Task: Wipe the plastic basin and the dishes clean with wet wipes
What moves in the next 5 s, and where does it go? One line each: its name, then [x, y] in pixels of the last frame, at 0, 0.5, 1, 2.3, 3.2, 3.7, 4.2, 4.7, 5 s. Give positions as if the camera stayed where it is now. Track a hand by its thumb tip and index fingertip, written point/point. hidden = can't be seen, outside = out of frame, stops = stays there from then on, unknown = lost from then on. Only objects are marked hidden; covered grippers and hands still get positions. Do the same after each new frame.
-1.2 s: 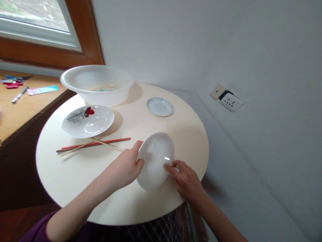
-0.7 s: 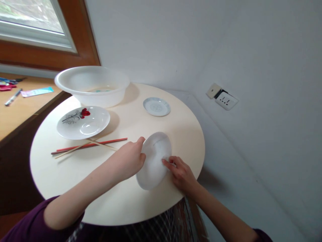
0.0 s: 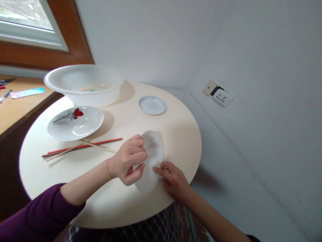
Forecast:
plain white ceramic bowl: [149, 161] [151, 159] [149, 156] [149, 154] [149, 157] [149, 157] [150, 158] [148, 159] [148, 161]
white wet wipe: [159, 167] [160, 161] [162, 172] [164, 165] [164, 172] [156, 184] [161, 166] [159, 184] [160, 183]
left hand: [142, 166]/[133, 170] [145, 161]/[135, 159] [145, 160]/[133, 160] [148, 166]/[136, 168] [150, 172]/[137, 174] [151, 170]/[138, 173] [150, 174]/[138, 177] stops
right hand: [167, 174]/[154, 168] [168, 163]/[155, 161] [170, 177]/[156, 171] [168, 171]/[155, 166] [166, 181]/[153, 174] [162, 185]/[147, 178] [167, 176]/[152, 170] [169, 183]/[152, 180] [168, 182]/[152, 181]

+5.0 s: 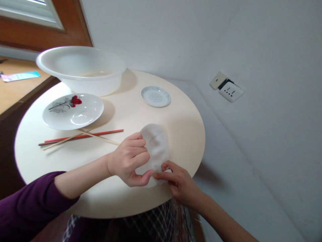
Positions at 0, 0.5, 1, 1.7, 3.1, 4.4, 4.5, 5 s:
plain white ceramic bowl: [152, 155] [153, 154] [154, 155] [152, 156] [148, 159] [145, 155] [144, 155] [142, 155]
white wet wipe: [162, 177] [169, 159] [156, 168] [161, 160] [166, 170] [163, 173] [144, 170] [148, 171]
left hand: [153, 167]/[141, 170] [149, 163]/[139, 169] [151, 166]/[141, 170] [151, 169]/[139, 174] [130, 168]/[129, 149] [130, 148]/[131, 137] [128, 150]/[128, 139] [128, 149]/[126, 141]
right hand: [170, 176]/[154, 174] [176, 165]/[163, 159] [161, 170]/[148, 167] [167, 164]/[155, 163] [168, 182]/[154, 170] [162, 181]/[150, 170] [154, 181]/[143, 169] [152, 179]/[139, 170]

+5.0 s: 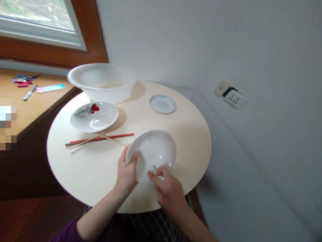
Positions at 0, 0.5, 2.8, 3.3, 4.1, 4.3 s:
plain white ceramic bowl: [151, 157] [152, 158] [116, 171] [138, 160] [137, 159] [136, 170]
white wet wipe: [156, 173] [191, 178] [153, 124] [164, 125] [146, 137] [152, 147]
left hand: [139, 150]/[137, 143] [133, 149]/[138, 146] unknown
right hand: [160, 180]/[148, 171] [187, 181]/[188, 171] [149, 129]/[150, 117] [163, 129]/[158, 119] [161, 155]/[138, 141] [164, 161]/[142, 152]

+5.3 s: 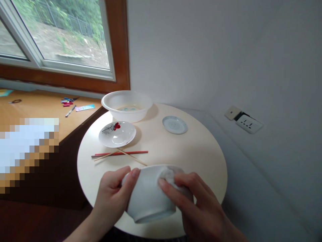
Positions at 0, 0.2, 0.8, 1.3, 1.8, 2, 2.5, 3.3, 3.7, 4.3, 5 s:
plain white ceramic bowl: [152, 194] [145, 193] [147, 189] [147, 191] [145, 190] [147, 190] [144, 188] [144, 159] [140, 149] [147, 159] [150, 165]
white wet wipe: [168, 176] [172, 177] [170, 177] [172, 181] [170, 181] [168, 180] [168, 180] [181, 160] [180, 157] [172, 147] [168, 149]
left hand: [135, 170]/[123, 194] [136, 171]/[123, 194] [130, 167]/[121, 190] [134, 170]/[118, 195] [132, 171]/[118, 197] [135, 173]/[119, 198] [133, 171]/[119, 196] [121, 140]/[125, 155] [124, 137]/[129, 144] [123, 140]/[126, 157] [126, 153]/[125, 174]
right hand: [182, 196]/[162, 185] [183, 191]/[160, 182] [172, 183]/[162, 173] [157, 176]/[165, 183] [154, 181]/[166, 181] [152, 180]/[168, 179] [153, 180]/[166, 178] [178, 149]/[177, 150] [176, 146]/[177, 153] [162, 152]/[168, 142] [156, 147]/[168, 151]

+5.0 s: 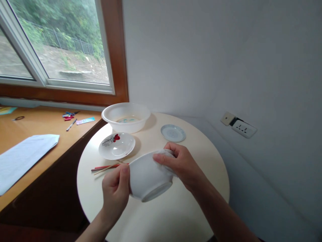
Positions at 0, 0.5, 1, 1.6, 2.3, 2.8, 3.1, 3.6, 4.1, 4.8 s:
plain white ceramic bowl: [150, 175] [151, 178] [150, 180] [150, 180] [150, 179] [145, 176] [146, 177] [143, 178] [144, 179] [142, 166]
white wet wipe: [166, 159] [166, 161] [169, 164] [168, 157] [165, 158] [179, 156] [174, 150] [154, 172] [156, 176] [140, 173]
left hand: [126, 164]/[126, 186] [130, 169]/[128, 190] [129, 170]/[126, 191] [128, 165]/[132, 183] [127, 166]/[126, 186] [121, 159]/[126, 168] [123, 159]/[129, 164] [119, 161]/[125, 170] [119, 163]/[123, 178] [128, 151]/[134, 157]
right hand: [154, 158]/[166, 160] [154, 159]/[171, 163] [155, 162]/[170, 166] [159, 153]/[171, 165] [156, 155]/[165, 163] [176, 146]/[173, 150] [178, 144]/[182, 150] [168, 185]/[164, 185] [158, 175]/[166, 160] [148, 181]/[136, 182]

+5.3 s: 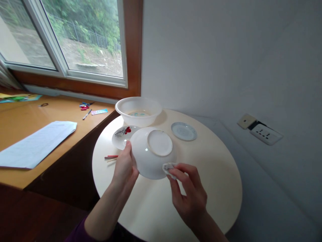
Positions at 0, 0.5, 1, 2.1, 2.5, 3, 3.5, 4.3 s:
plain white ceramic bowl: [154, 153] [155, 154] [154, 157] [179, 176] [182, 182] [183, 185] stops
white wet wipe: [170, 170] [182, 166] [174, 161] [201, 164] [201, 170] [201, 170] [200, 169] [188, 167]
left hand: [130, 140]/[137, 137] [129, 142]/[137, 142] [134, 145]/[143, 149] [163, 154]/[167, 162] [167, 161]/[169, 161] [166, 172]/[170, 171] [166, 171]/[170, 170] [189, 197]/[184, 166]
right hand: [172, 175]/[165, 171] [183, 174]/[176, 170] [177, 160]/[171, 158] [200, 166]/[198, 165] [199, 168]/[198, 167] [198, 168]/[196, 167] [197, 168]/[195, 168] [194, 175]/[189, 178]

